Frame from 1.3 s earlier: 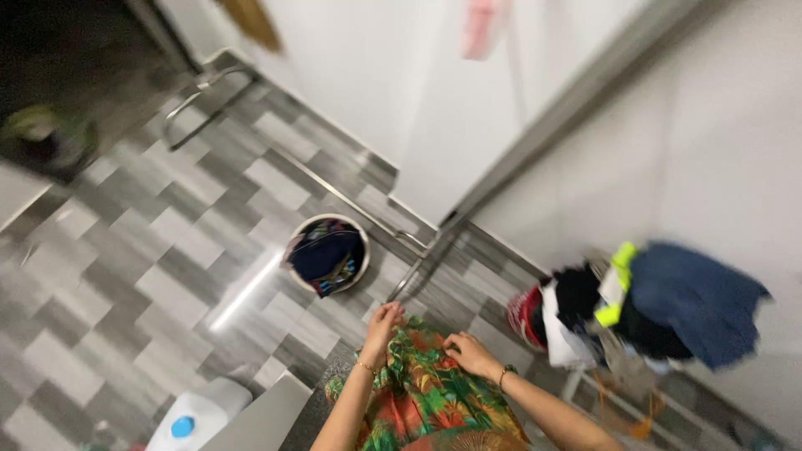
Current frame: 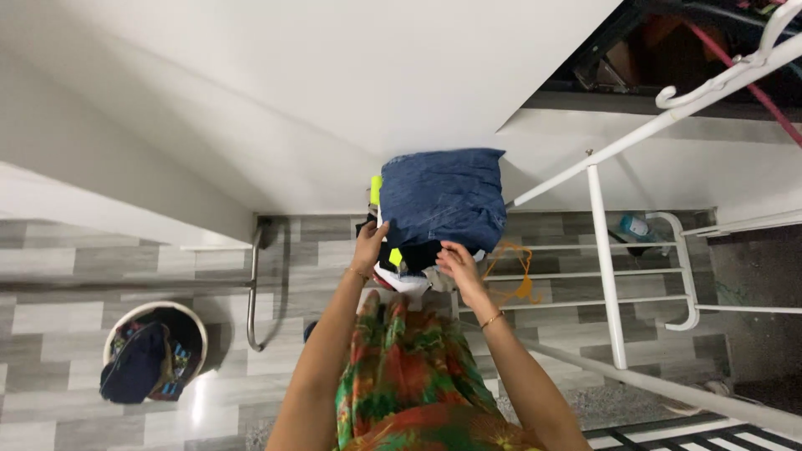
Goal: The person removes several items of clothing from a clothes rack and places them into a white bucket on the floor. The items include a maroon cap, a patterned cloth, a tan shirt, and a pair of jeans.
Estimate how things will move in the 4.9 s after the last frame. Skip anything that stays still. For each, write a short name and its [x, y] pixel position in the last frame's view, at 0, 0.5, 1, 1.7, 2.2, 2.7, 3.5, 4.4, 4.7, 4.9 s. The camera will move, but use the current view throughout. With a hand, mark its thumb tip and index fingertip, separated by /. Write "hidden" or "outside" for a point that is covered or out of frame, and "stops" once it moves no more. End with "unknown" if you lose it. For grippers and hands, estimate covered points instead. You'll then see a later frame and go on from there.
folded blue jeans: [442, 198] [443, 190] [447, 182] [457, 176] [450, 213] [373, 280] outside outside outside outside
left hand: [388, 219]/[373, 223] [412, 191]/[392, 200] [413, 187]/[397, 191] [425, 176]/[419, 183] [390, 240]/[397, 239] [332, 342]/[342, 325] outside outside outside outside
right hand: [443, 249]/[442, 244] [471, 225]/[485, 232] [481, 195]/[506, 206] [519, 192]/[509, 201] [532, 217]/[500, 213] [426, 247]/[402, 253] [204, 425]/[213, 439] outside outside [82, 444]/outside

